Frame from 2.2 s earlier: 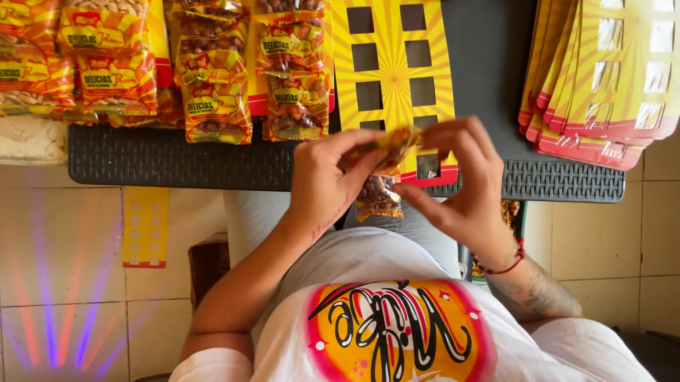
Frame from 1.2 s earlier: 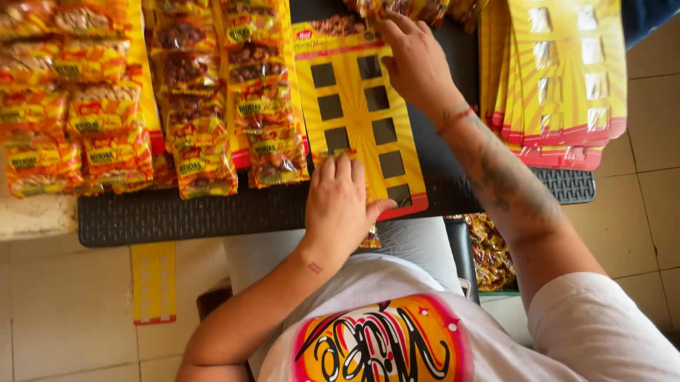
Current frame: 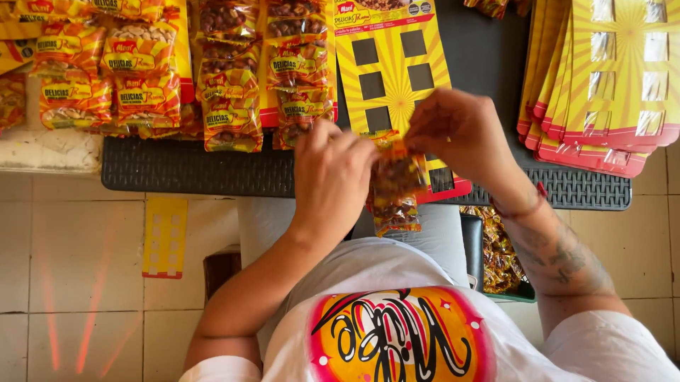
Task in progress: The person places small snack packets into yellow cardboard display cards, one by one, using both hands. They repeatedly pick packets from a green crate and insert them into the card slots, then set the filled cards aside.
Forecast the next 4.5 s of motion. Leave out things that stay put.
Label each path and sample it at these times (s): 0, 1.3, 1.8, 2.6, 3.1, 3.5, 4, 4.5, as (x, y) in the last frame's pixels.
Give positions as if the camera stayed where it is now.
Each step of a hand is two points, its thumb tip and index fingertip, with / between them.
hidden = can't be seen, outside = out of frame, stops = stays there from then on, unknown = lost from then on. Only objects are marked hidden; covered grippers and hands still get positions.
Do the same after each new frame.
peanut snack packet: (397, 170) (369, 109) stops
peanut snack packet: hidden (441, 106) (371, 90) (366, 75) stops
peanut snack packet: hidden hidden hidden (402, 44) (403, 119) (401, 63) (359, 59) (360, 37)
left hand: (374, 146)/(370, 153) (420, 162)/(412, 163) (348, 210)/(345, 212) (349, 149)/(324, 103) (398, 147)/(375, 131) (373, 186)/(366, 185) (390, 248)/(400, 211) (390, 214)/(400, 195)
right hand: (408, 143)/(411, 125) (460, 70)/(460, 63) (366, 62)/(371, 52) (440, 24)/outside (434, 97)/(434, 104) (406, 25)/(407, 25) (356, 48)/(348, 49) outside

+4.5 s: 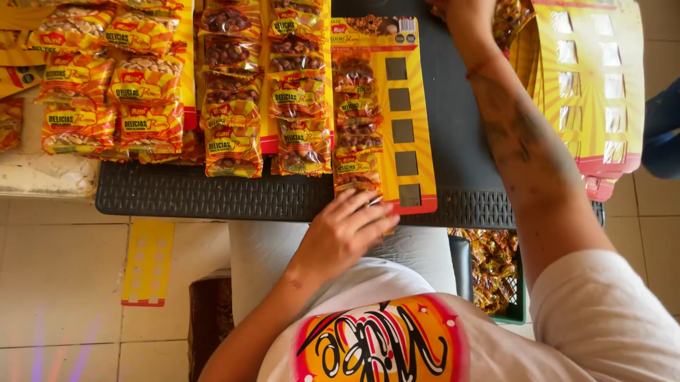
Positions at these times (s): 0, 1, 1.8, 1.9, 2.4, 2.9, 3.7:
peanut snack packet: hidden (420, 225) (424, 207) (426, 206) (418, 205) stops
peanut snack packet: hidden hidden hidden hidden (442, 162) (434, 209) (416, 163)
left hand: (386, 236)/(396, 218) (417, 210)/(415, 213) (440, 214)/(440, 178) (437, 199)/(439, 165) (429, 169)/(412, 163) (436, 193)/(430, 185) (429, 138)/(429, 113)
right hand: outside (437, 211)/(441, 205) (479, 55)/(477, 54) (481, 51)/(474, 53) (441, 168)/(449, 159) (444, 189)/(442, 174) unknown

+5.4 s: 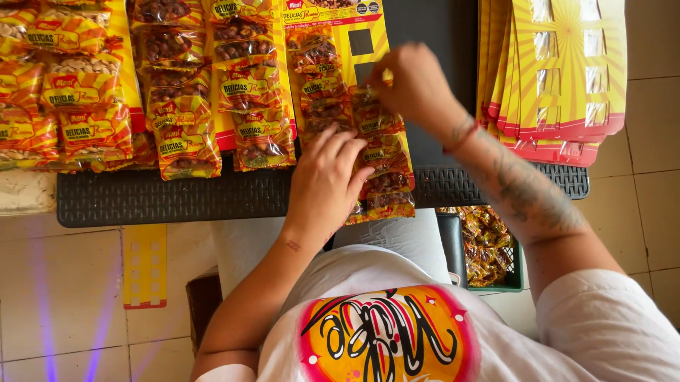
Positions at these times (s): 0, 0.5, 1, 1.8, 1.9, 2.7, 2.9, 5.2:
yellow display card: (346, 90) (346, 90) (346, 90) (346, 90) (346, 90) (346, 90) (346, 90) (350, 111)
peanut snack packet: (347, 201) (347, 201) (347, 201) (347, 201) (347, 201) (347, 201) hidden (332, 212)
peanut snack packet: (328, 153) (328, 153) (328, 153) (328, 153) (328, 153) (328, 153) (328, 153) (329, 171)
peanut snack packet: (325, 115) (325, 115) (325, 115) (325, 115) (325, 115) (325, 115) (325, 115) (327, 131)
peanut snack packet: (382, 154) (382, 154) (382, 154) (382, 154) (382, 154) (382, 154) (382, 154) (383, 168)
peanut snack packet: (375, 109) (379, 112) (379, 112) (379, 112) (379, 112) (379, 112) (379, 112) (380, 132)
peanut snack packet: hidden hidden (384, 192) (412, 142) (425, 87) (375, 75) (375, 75) (377, 94)
peanut snack packet: hidden hidden hidden hidden hidden hidden outside (371, 49)
left hand: (372, 164)/(366, 142) (367, 192)/(367, 170) (404, 211)/(372, 195) (380, 221)/(372, 203) (374, 226)/(367, 213) (367, 222)/(366, 214) (349, 201)/(359, 180) (325, 221)/(337, 221)
right hand: (375, 68)/(377, 74) outside (393, 189)/(381, 158) (436, 99)/(441, 102) (435, 45)/(437, 35) unknown

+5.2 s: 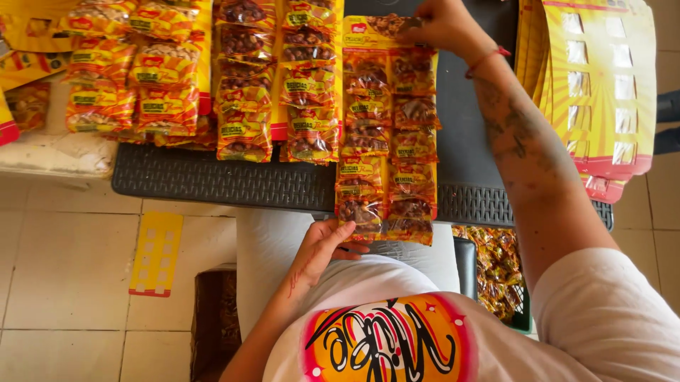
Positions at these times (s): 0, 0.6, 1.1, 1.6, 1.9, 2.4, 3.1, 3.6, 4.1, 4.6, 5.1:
yellow display card: (388, 125) (459, 120) (293, 48) (281, 37) (289, 39) stops
yellow display card: (598, 83) (598, 83) (598, 83) (598, 83) (598, 83) (590, 81) (615, 59) (649, 48) (660, 67) outside (636, 119)
peanut snack packet: (359, 218) (353, 239) (267, 159) (232, 138) (250, 148) stops
peanut snack packet: (360, 178) (373, 190) (261, 106) (237, 77) (247, 85) stops
peanut snack packet: (364, 141) (396, 145) (261, 55) (251, 27) (261, 38) stops
peanut snack packet: (365, 110) (416, 113) (260, 15) outside outside stops
peanut snack packet: (367, 77) (440, 62) outside outside outside stops
peanut snack packet: (409, 221) (413, 262) (325, 158) (298, 144) (314, 146) stops
peanut snack packet: (412, 183) (437, 219) (325, 107) (304, 91) (319, 94) stops
peanut snack packet: (414, 147) (458, 178) (324, 61) (312, 44) (324, 52) stops
peanut snack packet: (415, 112) (487, 128) (322, 13) outside (333, 5) stops
peanut snack packet: (413, 72) (520, 71) outside outside outside stops
left hand: (355, 224)/(364, 225) (379, 251)/(374, 221) (288, 175)/(283, 160) (252, 152)/(234, 128) (240, 194)/(203, 176) (530, 157)/(527, 93) (569, 129)/(559, 44) (570, 132)/(556, 51) (599, 86)/(589, 28) outside/(537, 8) unknown
right hand: (400, 38)/(428, 26) (542, 47)/(582, 35) unknown

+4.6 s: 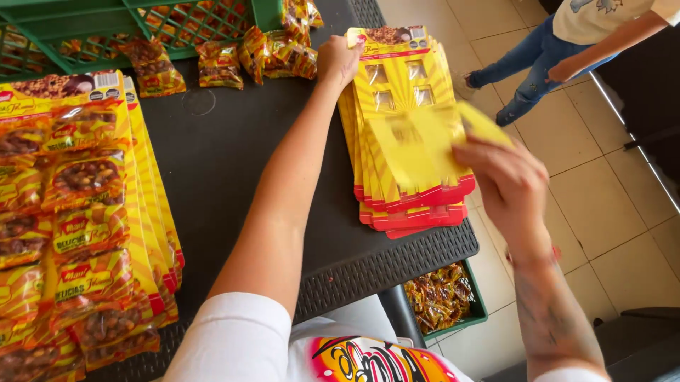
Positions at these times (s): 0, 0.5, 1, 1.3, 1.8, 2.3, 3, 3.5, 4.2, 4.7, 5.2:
yellow display card: (430, 143) (377, 213) (288, 329) (266, 203) (262, 209) stops
peanut snack packet: hidden hidden hidden hidden (306, 222) (303, 299) (295, 329) (297, 306) (190, 87) stops
peanut snack packet: hidden hidden hidden hidden hidden hidden hidden hidden (227, 62) (229, 255) (293, 295)

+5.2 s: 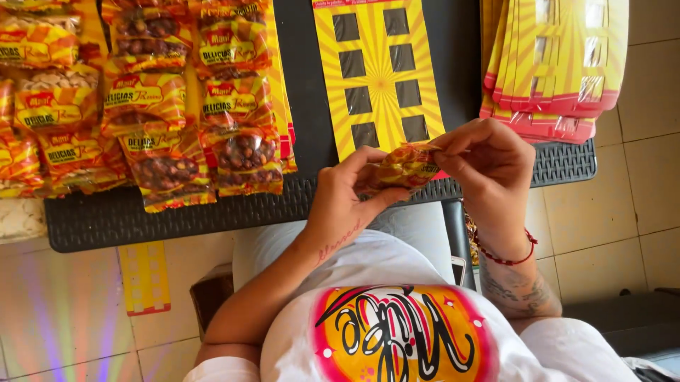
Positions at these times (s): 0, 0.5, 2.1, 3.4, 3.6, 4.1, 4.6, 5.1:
peanut snack packet: (404, 168) (404, 185) (384, 188) stops
peanut snack packet: hidden hidden outside (400, 199) (379, 151) (369, 127) (381, 149) (381, 149)
peanut snack packet: hidden hidden hidden hidden hidden outside outside (394, 125)
left hand: (410, 194)/(396, 160) (390, 181)/(391, 175) (398, 213)/(397, 171) (386, 162)/(382, 163) (355, 122)/(359, 116) (402, 142)/(370, 120) (396, 130)/(375, 78) (412, 152)/(399, 107)
right hand: (435, 153)/(454, 152) (393, 202)/(410, 175) outside (399, 160)/(398, 156) (382, 119)/(379, 115) outside outside (409, 131)/(418, 101)

